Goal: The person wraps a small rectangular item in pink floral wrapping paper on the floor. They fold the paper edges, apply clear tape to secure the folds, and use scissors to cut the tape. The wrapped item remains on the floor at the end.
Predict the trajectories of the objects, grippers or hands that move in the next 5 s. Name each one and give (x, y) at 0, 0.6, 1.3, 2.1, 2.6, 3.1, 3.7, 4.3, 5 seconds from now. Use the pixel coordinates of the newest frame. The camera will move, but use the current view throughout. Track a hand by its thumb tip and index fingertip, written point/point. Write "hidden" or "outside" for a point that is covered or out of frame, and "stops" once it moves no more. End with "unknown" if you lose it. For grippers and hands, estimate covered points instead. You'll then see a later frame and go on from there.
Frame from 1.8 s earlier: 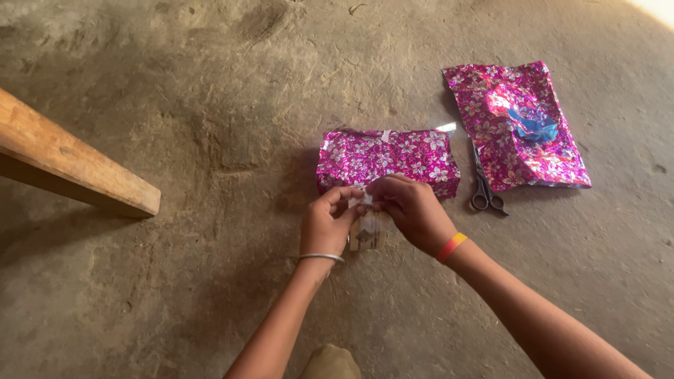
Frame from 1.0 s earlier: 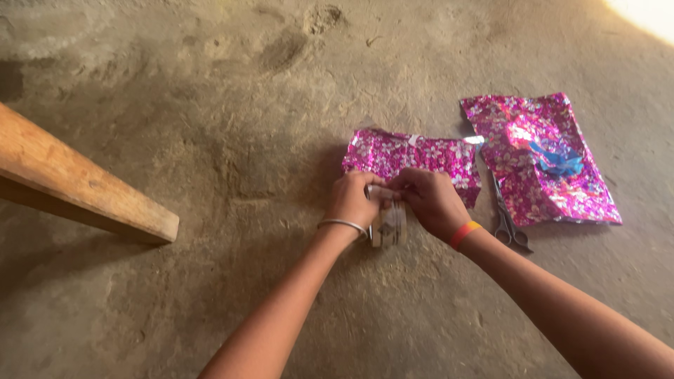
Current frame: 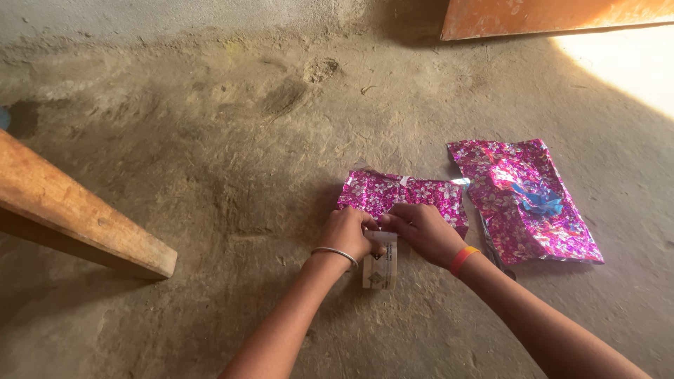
roll of printed tape: (380, 260) (381, 258) (383, 256) (384, 257) (388, 266) (388, 268) (389, 268) stops
left hand: (383, 251)/(376, 228) (383, 236)/(377, 230) (384, 231)/(376, 224) (370, 229)/(370, 226) (392, 241)/(389, 234) (389, 242)/(385, 233) (384, 239)/(382, 231) (400, 217)/(386, 178) (448, 230)/(450, 176)
right hand: (385, 222)/(391, 228) (416, 214)/(410, 222) (442, 240)/(443, 237) (403, 251)/(404, 256) (397, 261)/(400, 257) (398, 279)/(397, 269) (398, 294)/(396, 270) (443, 253)/(441, 233) (477, 253)/(481, 201)

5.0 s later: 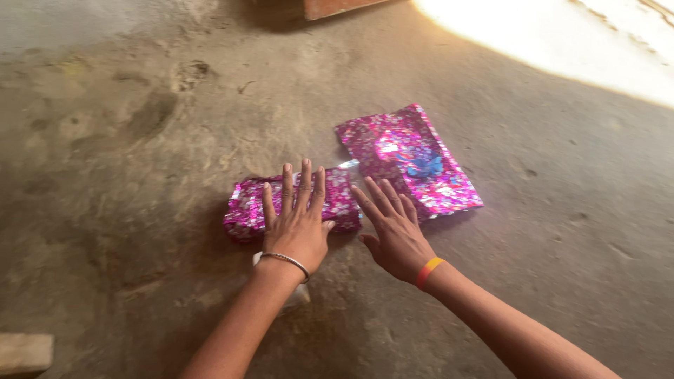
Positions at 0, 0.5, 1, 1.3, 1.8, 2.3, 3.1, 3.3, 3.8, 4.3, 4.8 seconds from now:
black-handled scissors: (387, 224) (387, 224) (387, 224) (393, 224) (411, 240) (357, 218) (281, 242) (281, 244) (321, 230) (332, 226) (346, 236)
left hand: (331, 222)/(319, 168) (364, 241)/(359, 191) (370, 252)/(366, 210) (370, 254)/(362, 214) (382, 243)/(369, 216) (357, 213)/(360, 215) (262, 214)/(274, 213) (267, 213)/(280, 213) (290, 252)/(290, 246) (283, 287)/(274, 273) (273, 276)/(265, 270)
right hand: (363, 239)/(354, 186) (403, 251)/(396, 219) (385, 258)/(384, 225) (396, 261)/(394, 238) (406, 248)/(416, 229) (360, 250)/(357, 216) (308, 245)/(284, 245) (308, 260)/(277, 258) (331, 261)/(322, 248) (342, 250)/(335, 236) (359, 252)/(353, 235)

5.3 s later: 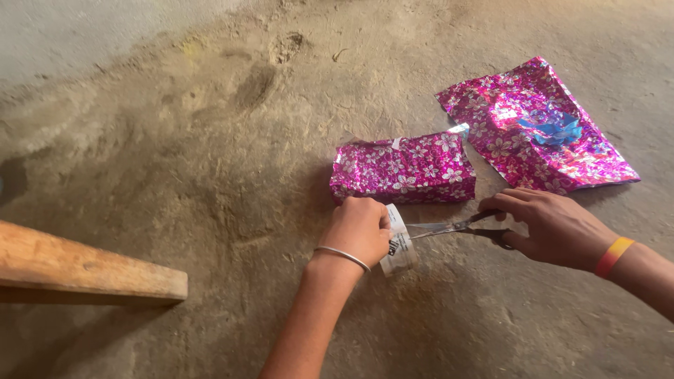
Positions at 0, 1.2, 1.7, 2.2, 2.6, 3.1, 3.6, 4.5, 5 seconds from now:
black-handled scissors: (459, 226) (428, 221) (420, 223) (416, 224) (416, 224) (413, 225) (409, 227) (404, 228) (402, 230)
right hand: (494, 239)/(478, 205) (468, 227)/(434, 190) (453, 230)/(428, 199) (454, 227)/(430, 199) (451, 234)/(423, 200) (445, 232)/(425, 202) (443, 234)/(420, 204) (441, 237)/(423, 210) (436, 240)/(418, 212)

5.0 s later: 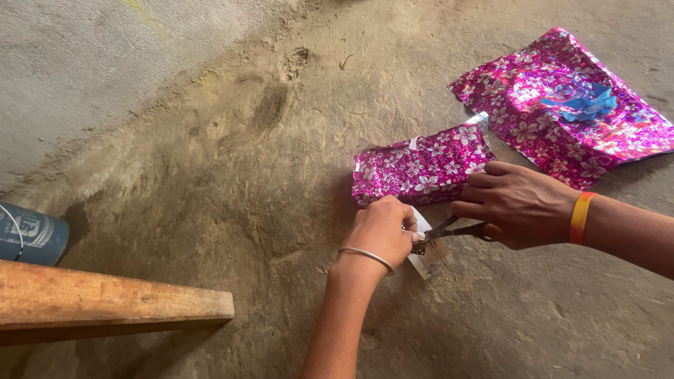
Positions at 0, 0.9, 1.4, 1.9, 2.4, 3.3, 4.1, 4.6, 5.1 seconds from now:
roll of printed tape: (428, 244) (428, 245) (430, 245) (430, 247) (430, 248) (463, 263) stops
black-handled scissors: (438, 232) (441, 232) (441, 235) (446, 244) (468, 189) (464, 201) (466, 225) (465, 245) (465, 247)
small white piece of tape: hidden hidden hidden hidden hidden (444, 253) (410, 245) (403, 235) (405, 239)
left hand: (418, 236)/(412, 234) (414, 233)/(405, 230) (412, 222)/(404, 222) (411, 225)/(405, 227) (403, 222)/(404, 221) (444, 247)/(444, 245) (406, 241)/(390, 209) (399, 228)/(383, 193) (403, 234)/(389, 198)
right hand: (477, 238)/(453, 211) (476, 233)/(454, 210) (488, 246)/(453, 208) (497, 254)/(461, 216) (478, 227)/(477, 200) (458, 231)/(447, 211) (471, 257)/(464, 236) (489, 284)/(471, 257) (486, 288)/(470, 258)

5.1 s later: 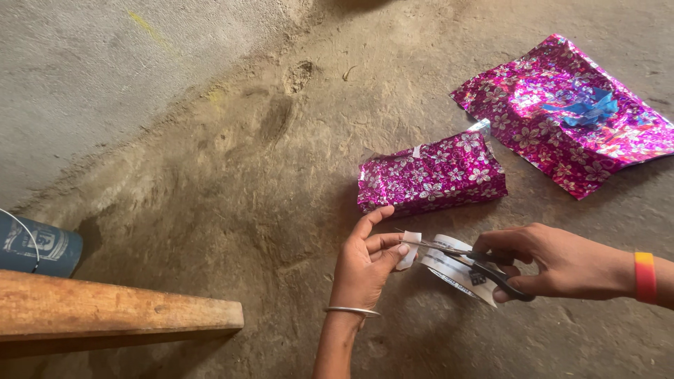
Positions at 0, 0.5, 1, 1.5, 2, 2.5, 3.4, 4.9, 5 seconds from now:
black-handled scissors: (468, 258) (471, 259) (469, 259) (464, 257) (464, 261) (469, 268) (481, 264) (492, 273) (490, 287)
small white piece of tape: (408, 251) (413, 250) (415, 249) (412, 248) (410, 253) (414, 265) (424, 306) (405, 285) (410, 286)
left hand: (405, 245)/(391, 210) (409, 246)/(405, 213) (411, 246)/(409, 213) (409, 244)/(407, 210) (410, 246)/(405, 213) (410, 258)/(411, 217) (424, 300)/(434, 286) (405, 283)/(380, 231) (409, 283)/(379, 228)
right hand: (490, 299)/(473, 269) (486, 297)/(466, 266) (493, 296)/(471, 269) (491, 283)/(470, 266) (483, 293)/(476, 277) (492, 312)/(480, 278) (529, 297)/(492, 242) (520, 325)/(499, 277) (518, 333)/(493, 286)

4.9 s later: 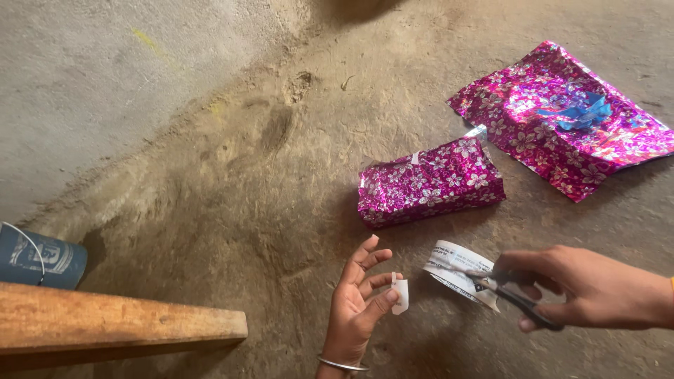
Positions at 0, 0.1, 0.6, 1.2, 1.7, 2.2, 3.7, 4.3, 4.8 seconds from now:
black-handled scissors: (485, 281) (484, 296) (473, 299) (470, 296) (473, 301) (468, 300) (463, 297) (481, 232) (463, 230)
small white piece of tape: (400, 295) (405, 295) (416, 294) (420, 295) (423, 300) (422, 299) (415, 294) (428, 297) (442, 297)
left hand: (399, 293)/(375, 241) (404, 293)/(374, 238) (418, 293)/(384, 235) (422, 293)/(396, 238) (424, 296)/(403, 242) (423, 294)/(403, 243) (415, 289)/(397, 240) (427, 292)/(408, 241) (441, 288)/(420, 236)
right hand: (514, 334)/(493, 286) (512, 342)/(487, 295) (508, 350)/(482, 305) (507, 348)/(483, 301) (511, 350)/(472, 300) (503, 350)/(473, 302) (492, 343)/(477, 300) (484, 279)/(476, 258) (453, 280)/(447, 260)

